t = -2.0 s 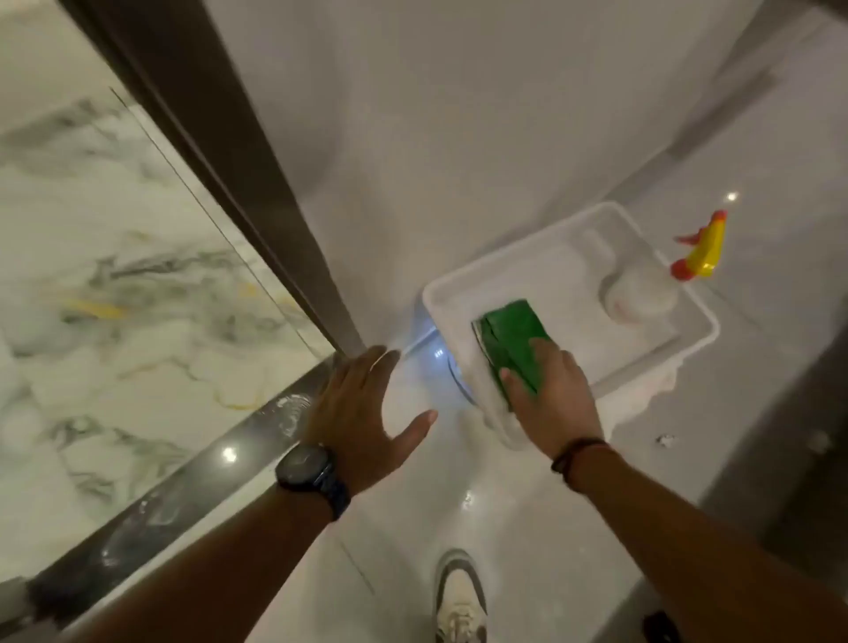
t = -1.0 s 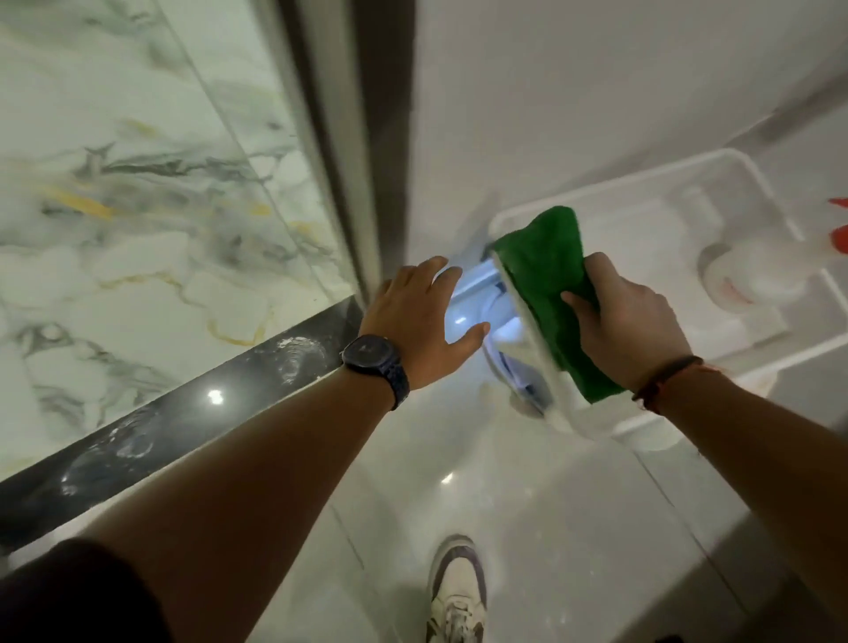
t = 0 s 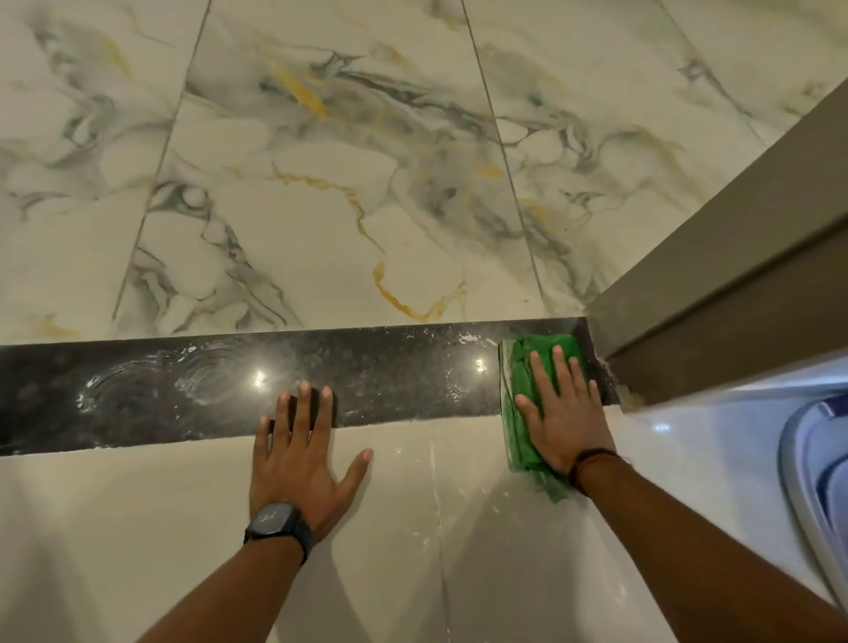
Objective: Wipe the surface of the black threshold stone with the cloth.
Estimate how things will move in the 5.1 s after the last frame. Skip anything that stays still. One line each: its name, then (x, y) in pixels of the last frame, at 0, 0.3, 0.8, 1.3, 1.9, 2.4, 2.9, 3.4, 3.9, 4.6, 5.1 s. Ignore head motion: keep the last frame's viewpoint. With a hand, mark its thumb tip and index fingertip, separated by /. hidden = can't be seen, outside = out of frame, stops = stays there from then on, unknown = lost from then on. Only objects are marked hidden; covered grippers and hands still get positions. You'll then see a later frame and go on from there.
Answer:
green cloth: (543, 408) (535, 376) (511, 411) (460, 369) (507, 409) (379, 384) (430, 403) (285, 398) (320, 381) (283, 392) (197, 413)
left hand: (363, 447)/(321, 390) (361, 447)/(321, 391) (359, 445)/(320, 390) (364, 450)/(319, 390) (333, 434)/(285, 377) (285, 443)/(232, 390) (236, 441)/(179, 394) (173, 447)/(110, 409) (147, 451)/(73, 418) (122, 458)/(42, 428) (75, 471)/outside
right hand: (522, 393)/(536, 351) (507, 356)/(526, 322) (483, 406)/(487, 364) (425, 356)/(442, 317) (485, 398)/(496, 355) (343, 382)/(354, 335) (400, 392)/(415, 347) (246, 404)/(254, 353) (286, 375)/(303, 327) (246, 390)/(256, 340) (165, 424)/(161, 374)

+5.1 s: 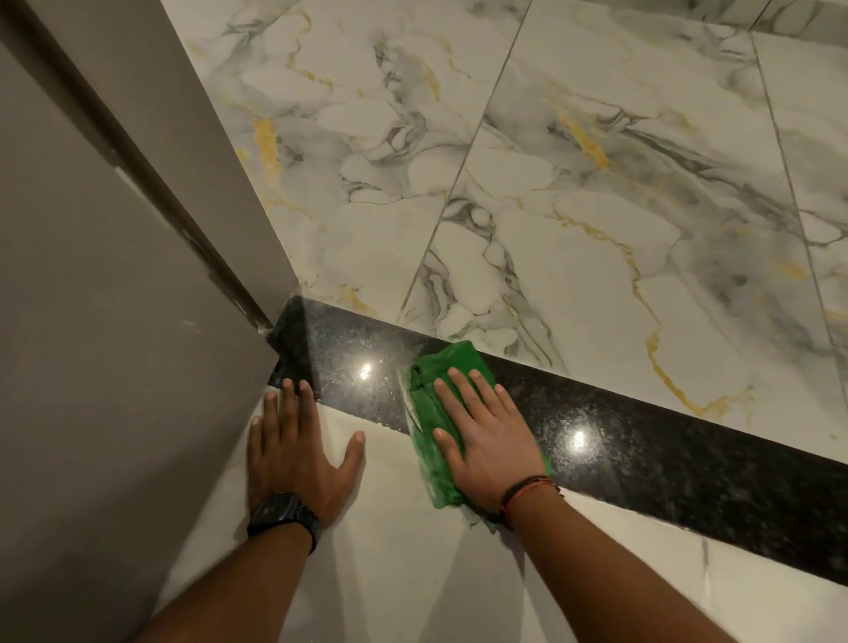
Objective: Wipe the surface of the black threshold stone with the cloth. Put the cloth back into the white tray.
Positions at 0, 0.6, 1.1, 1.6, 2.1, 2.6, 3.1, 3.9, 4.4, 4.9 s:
green cloth: (468, 427) (400, 401) (407, 367) (416, 398) (395, 411) (578, 484) (783, 562) outside outside hidden
left hand: (355, 437)/(300, 389) (341, 441)/(297, 389) (350, 442)/(295, 388) (346, 441)/(290, 390) (334, 450)/(292, 388) (491, 514)/(429, 445) (624, 559)/(559, 471) (671, 615)/(636, 520) outside/(701, 520) unknown
right hand: (440, 426)/(443, 377) (370, 408)/(370, 361) (377, 362)/(384, 320) (394, 399)/(387, 357) (368, 419)/(358, 377) (561, 487)/(548, 436) (768, 559)/(752, 502) outside/(743, 587) (815, 641)/(829, 633) unknown

